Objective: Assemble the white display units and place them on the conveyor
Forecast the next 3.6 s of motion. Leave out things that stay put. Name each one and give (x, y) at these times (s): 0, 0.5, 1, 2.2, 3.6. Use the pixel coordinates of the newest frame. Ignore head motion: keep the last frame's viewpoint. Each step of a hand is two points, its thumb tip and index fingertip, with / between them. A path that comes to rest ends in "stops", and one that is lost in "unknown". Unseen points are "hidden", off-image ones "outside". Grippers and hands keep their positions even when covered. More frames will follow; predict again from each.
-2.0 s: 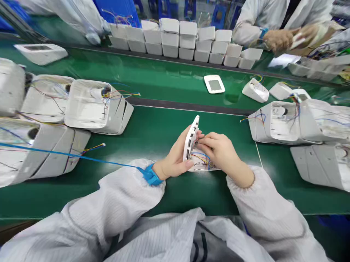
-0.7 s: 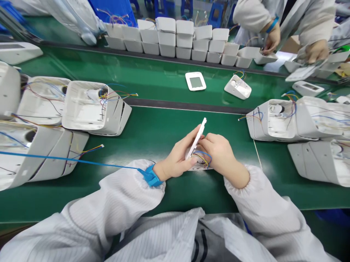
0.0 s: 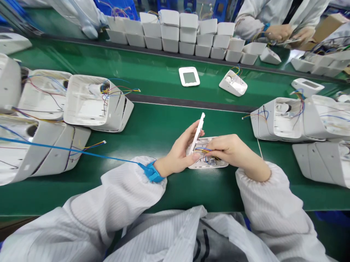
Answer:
white display panel: (197, 134) (206, 141) (212, 156) (206, 156) (197, 137)
white base housing: (209, 156) (209, 156) (213, 166) (207, 143) (196, 123)
left hand: (200, 158)/(201, 124) (210, 163)/(206, 126) (210, 185)/(216, 142) (203, 147)/(205, 142) (198, 126)/(191, 118)
right hand: (205, 153)/(202, 156) (207, 143)/(205, 146) (213, 127)/(206, 127) (210, 134)/(210, 135) (200, 129)/(197, 121)

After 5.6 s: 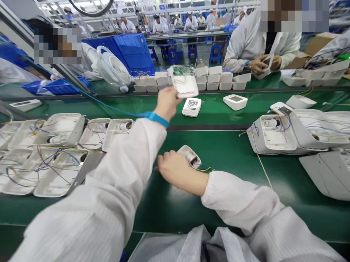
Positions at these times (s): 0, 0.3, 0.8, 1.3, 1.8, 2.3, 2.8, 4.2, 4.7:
white display panel: hidden (181, 119) (178, 148) (179, 150) (178, 153) (180, 154) (185, 154) (183, 155) (182, 156)
white base housing: (189, 157) (192, 176) (202, 175) stops
right hand: (162, 164)/(164, 163) (194, 153)/(201, 159) (214, 213)/(223, 179) (206, 162)/(198, 161) (200, 152)/(202, 152) (206, 148)/(206, 151) (201, 153)/(203, 156) (199, 154)/(204, 154) (199, 154)/(203, 143)

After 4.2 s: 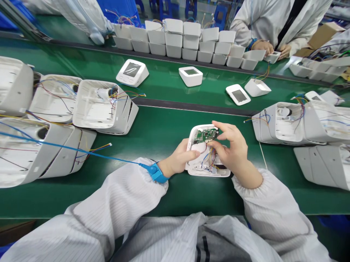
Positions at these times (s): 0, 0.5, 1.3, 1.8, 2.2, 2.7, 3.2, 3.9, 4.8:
white display panel: (202, 142) (202, 141) (200, 134) (195, 136) (198, 136) (203, 137) (199, 135) (206, 142) (210, 147)
white base housing: (209, 164) (209, 164) (209, 164) (209, 164) (209, 164) (209, 164) (209, 164) (209, 164) (211, 154)
left hand: (204, 154)/(209, 144) (202, 151)/(208, 145) (205, 158)/(203, 123) (198, 161)/(201, 127) (200, 160)/(202, 127) (206, 160)/(211, 129) (203, 156)/(205, 128) (211, 164)/(210, 128) (211, 162)/(214, 135)
right hand: (210, 140)/(217, 141) (209, 140)/(217, 128) (212, 147)/(211, 149) (203, 143)/(204, 145) (204, 143)/(202, 144) (205, 143)/(206, 147) (207, 148)/(203, 146) (208, 147)/(206, 149) (213, 128)/(214, 120)

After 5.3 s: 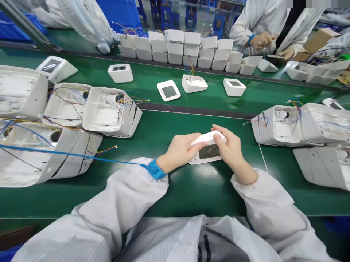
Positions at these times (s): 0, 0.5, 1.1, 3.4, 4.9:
white display panel: (207, 152) (210, 155) (203, 128) (189, 84) (189, 84)
white base housing: (208, 139) (211, 142) (206, 136) (193, 93) (193, 93)
white display panel: (168, 90) (168, 90) (168, 90) (151, 64) (168, 127)
white base housing: (194, 84) (194, 84) (194, 84) (152, 75) (203, 154)
left hand: (205, 142)/(205, 142) (208, 146)/(209, 144) (190, 126)/(193, 125) (158, 68)/(150, 65) (158, 118)/(181, 116)
right hand: (213, 135)/(212, 128) (215, 134)/(213, 134) (209, 136)/(206, 130) (219, 112)/(215, 113) (212, 137)/(216, 141)

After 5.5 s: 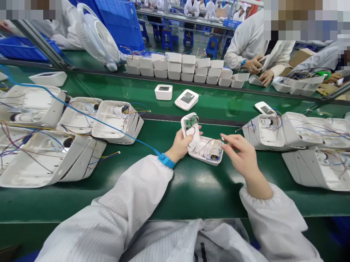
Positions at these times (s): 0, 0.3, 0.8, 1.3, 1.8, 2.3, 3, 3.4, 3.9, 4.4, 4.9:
white display panel: (191, 129) (195, 144) (193, 145) (197, 147) (198, 147) (200, 146) (199, 148) (204, 141) (204, 139) (196, 141) (195, 141)
white base housing: (206, 150) (206, 150) (206, 150) (206, 150) (206, 150) (206, 150) (206, 150) (206, 150) (206, 150) (206, 165) (209, 164)
left hand: (196, 136)/(198, 128) (199, 149)/(202, 140) (199, 152)/(203, 142) (201, 155)/(204, 143) (202, 155)/(205, 146) (203, 154)/(206, 149) (201, 156)/(209, 145) (191, 142)/(199, 138) (204, 153)/(200, 132) (201, 160)/(199, 135) (197, 159)/(199, 134)
right hand: (222, 144)/(219, 136) (214, 134)/(209, 139) (208, 140)/(206, 142) (204, 146)/(204, 149) (205, 145)/(206, 148) (207, 144)/(208, 148) (206, 144)/(205, 132) (210, 143)/(213, 135) (214, 138)/(212, 130) (204, 154)/(203, 154) (200, 150)/(200, 150)

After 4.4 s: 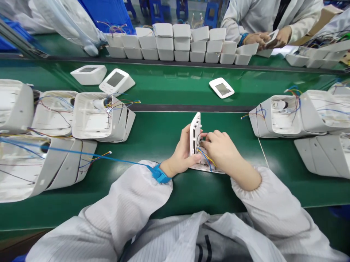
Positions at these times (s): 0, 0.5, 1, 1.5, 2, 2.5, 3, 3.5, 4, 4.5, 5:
white display panel: (195, 135) (195, 136) (198, 135) (204, 138) (200, 136) (202, 140) (210, 152) (213, 157) (206, 153) (209, 155) (202, 142)
white base housing: (208, 162) (212, 161) (212, 161) (212, 161) (212, 161) (212, 161) (212, 161) (215, 166) (206, 141) (209, 142) (205, 147)
left hand: (202, 158)/(198, 127) (198, 158)/(198, 126) (200, 156)/(204, 129) (204, 159)/(210, 130) (201, 155)/(206, 132) (208, 160)/(205, 129) (204, 167)/(219, 142) (208, 176)/(215, 142) (203, 147)/(205, 134) (205, 147)/(207, 141) (194, 135)/(198, 131)
right hand: (206, 147)/(205, 147) (201, 143)/(202, 143) (202, 142)/(201, 144) (200, 143)/(204, 146) (208, 158)/(209, 161) (206, 148)/(206, 151) (214, 148)/(214, 151) (206, 134)/(203, 134) (209, 132)/(207, 131) (209, 131)/(209, 134) (207, 129)/(207, 129)

